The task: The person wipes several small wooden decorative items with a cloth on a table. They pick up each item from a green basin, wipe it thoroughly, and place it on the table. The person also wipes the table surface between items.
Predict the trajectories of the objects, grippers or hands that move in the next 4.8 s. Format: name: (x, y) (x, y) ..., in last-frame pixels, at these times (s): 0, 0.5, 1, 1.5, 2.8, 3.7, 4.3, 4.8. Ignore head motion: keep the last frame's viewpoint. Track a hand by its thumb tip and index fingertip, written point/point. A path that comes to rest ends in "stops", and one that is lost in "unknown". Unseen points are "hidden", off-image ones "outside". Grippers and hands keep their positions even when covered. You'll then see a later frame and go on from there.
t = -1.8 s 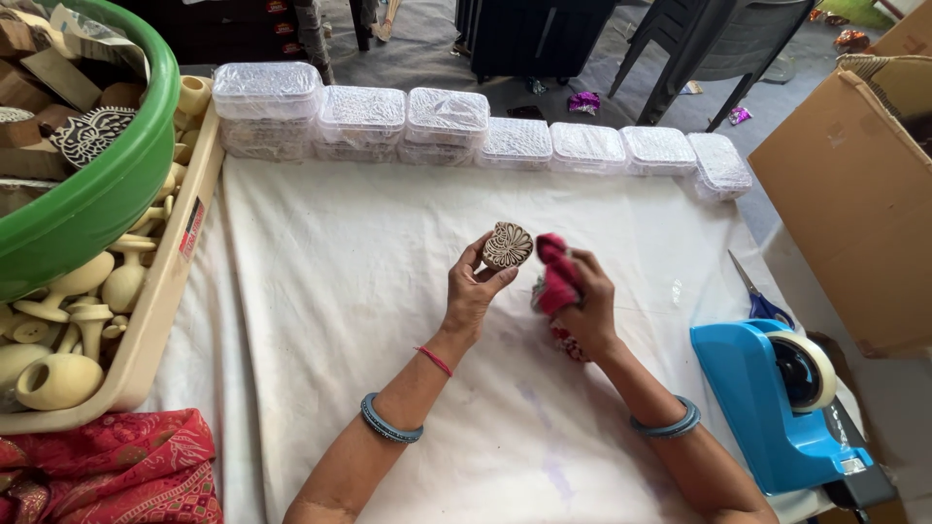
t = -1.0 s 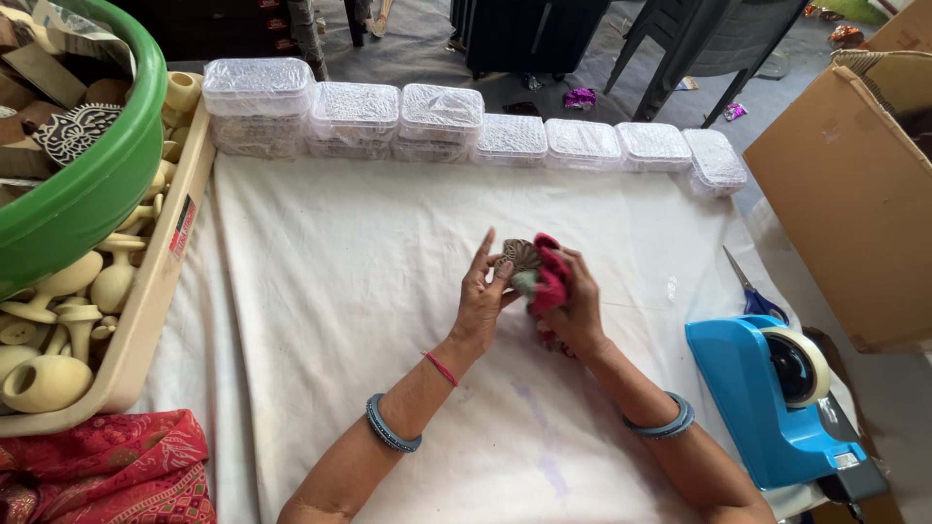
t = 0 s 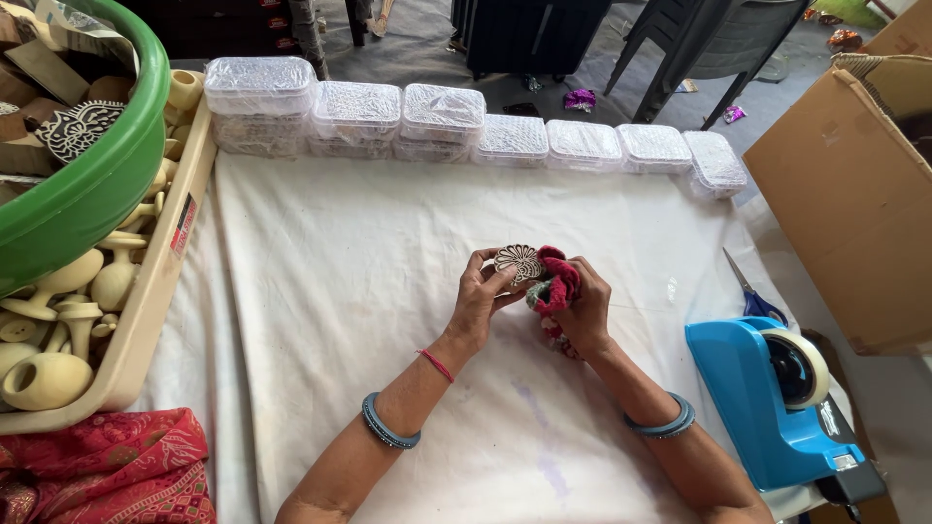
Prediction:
carved wooden printing block: (517, 266) (515, 264) (509, 263) (500, 257) (507, 257) stops
red patterned cloth: (555, 291) (542, 289) (551, 295) (522, 291) (519, 306) (545, 293) (536, 291) (537, 290)
left hand: (512, 268)/(507, 255) (512, 266)/(497, 256) (504, 263)/(505, 248) (489, 257)/(499, 250) (490, 258)/(499, 253) (502, 259)/(514, 252) (506, 266)/(499, 251) (513, 275)/(499, 259)
right hand: (540, 293)/(550, 261) (534, 301)/(542, 271) (536, 290)/(548, 267) (514, 317)/(512, 260) (513, 325)/(505, 282) (527, 292)/(544, 271) (522, 306)/(543, 250) (524, 301)/(544, 253)

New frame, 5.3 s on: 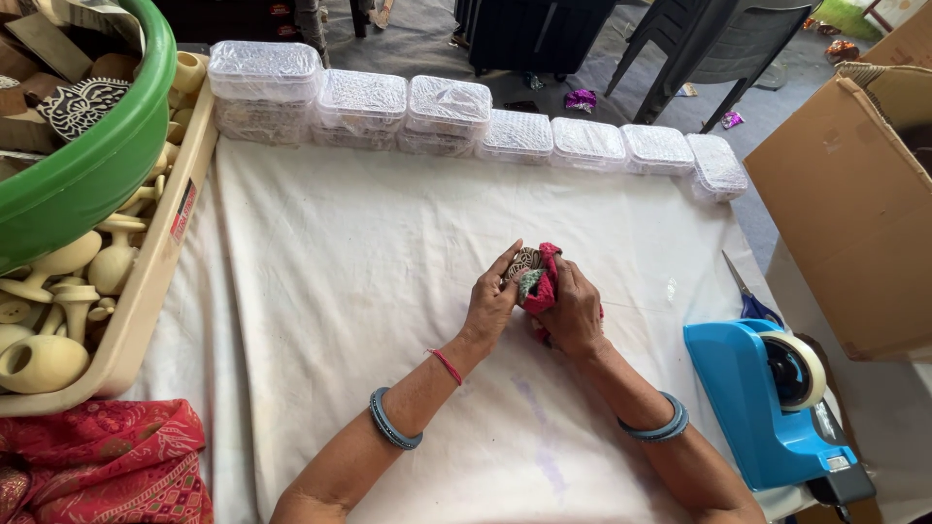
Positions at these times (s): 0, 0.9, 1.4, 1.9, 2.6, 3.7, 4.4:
carved wooden printing block: (524, 265) (510, 262) (517, 255) (519, 255) (512, 268) (538, 278) (516, 269)
red patterned cloth: (542, 287) (538, 288) (534, 297) (542, 289) (538, 294) (587, 291) (538, 296)
left hand: (527, 272)/(524, 240) (504, 258)/(491, 242) (517, 268)/(507, 234) (535, 284)/(511, 226) (532, 288)/(523, 242) (542, 289)/(533, 278) (512, 259)/(528, 263)
right hand: (527, 294)/(553, 252) (522, 299)/(547, 249) (528, 303)/(543, 281) (521, 294)/(536, 254) (521, 298)/(512, 268) (579, 259)/(579, 247) (529, 299)/(524, 259)

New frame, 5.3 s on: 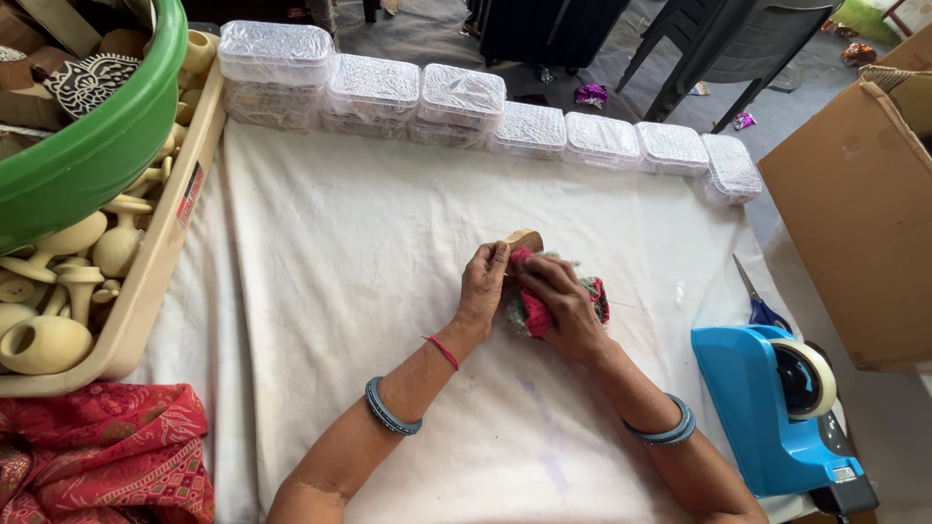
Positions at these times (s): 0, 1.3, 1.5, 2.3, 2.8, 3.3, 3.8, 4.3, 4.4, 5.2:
carved wooden printing block: (521, 246) (530, 265) (539, 260) (556, 274) (532, 278) (536, 262) (533, 252) (518, 249) (515, 250) (527, 266)
red patterned cloth: (540, 297) (559, 303) (569, 294) (585, 298) (575, 298) (568, 293) (553, 297) (539, 305) (543, 302) (551, 298)
left hand: (506, 245)/(515, 249) (544, 272)/(538, 251) (541, 266)/(536, 257) (558, 286)/(556, 243) (553, 297)/(527, 269) (544, 275)/(537, 263) (526, 252)/(533, 258) (519, 250)/(514, 259) (515, 249)/(511, 253) (532, 287)/(520, 238)
right hand: (528, 310)/(521, 269) (559, 279)/(551, 247) (575, 270)/(568, 241) (575, 255)/(565, 251) (566, 264)/(566, 249) (557, 270)/(560, 243) (536, 281)/(550, 268) (535, 301)/(538, 286) (540, 299)/(541, 276) (546, 288)/(543, 256)

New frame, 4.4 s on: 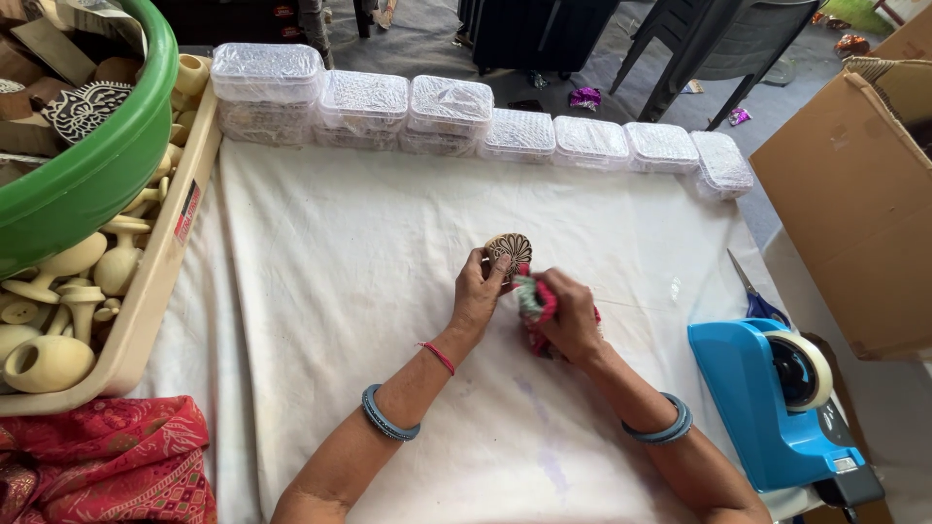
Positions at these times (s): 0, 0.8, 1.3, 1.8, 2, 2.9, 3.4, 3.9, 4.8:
carved wooden printing block: (508, 255) (521, 270) (519, 262) (526, 274) (520, 278) stops
red patterned cloth: (537, 304) (545, 300) (542, 304) (552, 300) (545, 304) (549, 305) (562, 322) (551, 314) (549, 315)
left hand: (507, 253)/(505, 258) (526, 290)/(514, 243) (518, 279)/(503, 242) (526, 287)/(520, 246) (521, 287)/(522, 245) (530, 307)/(530, 250) (529, 312)/(532, 258) (527, 315)/(537, 263) (519, 311)/(529, 259)
right hand: (534, 302)/(534, 279) (539, 290)/(535, 259) (547, 300)/(535, 265) (553, 293)/(547, 257) (541, 295)/(533, 263) (545, 300)/(535, 269) (557, 314)/(540, 299) (545, 299)/(536, 281) (541, 309)/(536, 285)

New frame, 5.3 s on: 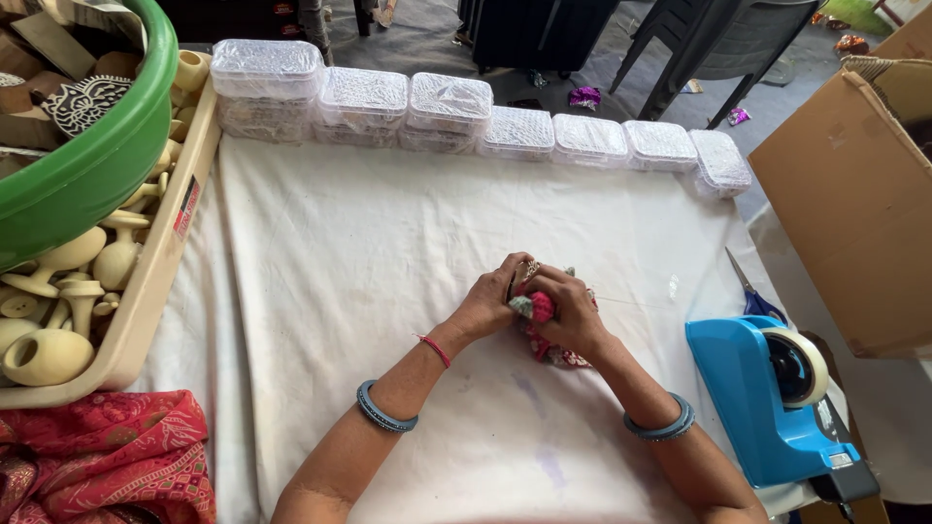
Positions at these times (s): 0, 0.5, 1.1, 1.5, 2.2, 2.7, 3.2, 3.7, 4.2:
red patterned cloth: (545, 317) (555, 320) (567, 307) (566, 312) (561, 312) (561, 311) (556, 309) (583, 340) (569, 337)
left hand: (521, 307)/(531, 259) (515, 310)/(529, 260) (539, 315)/(539, 258) (541, 307)/(524, 239) (526, 291)/(524, 233) (527, 296)/(523, 234) (526, 287)/(520, 238) (524, 274)/(517, 252) (516, 266)/(513, 255)
right hand: (537, 307)/(529, 291) (536, 301)/(537, 291) (554, 270)/(551, 257) (560, 279)/(544, 259) (550, 287)/(540, 262) (552, 289)/(534, 258) (558, 278)/(555, 274) (565, 314)/(565, 275) (572, 279)/(577, 264)

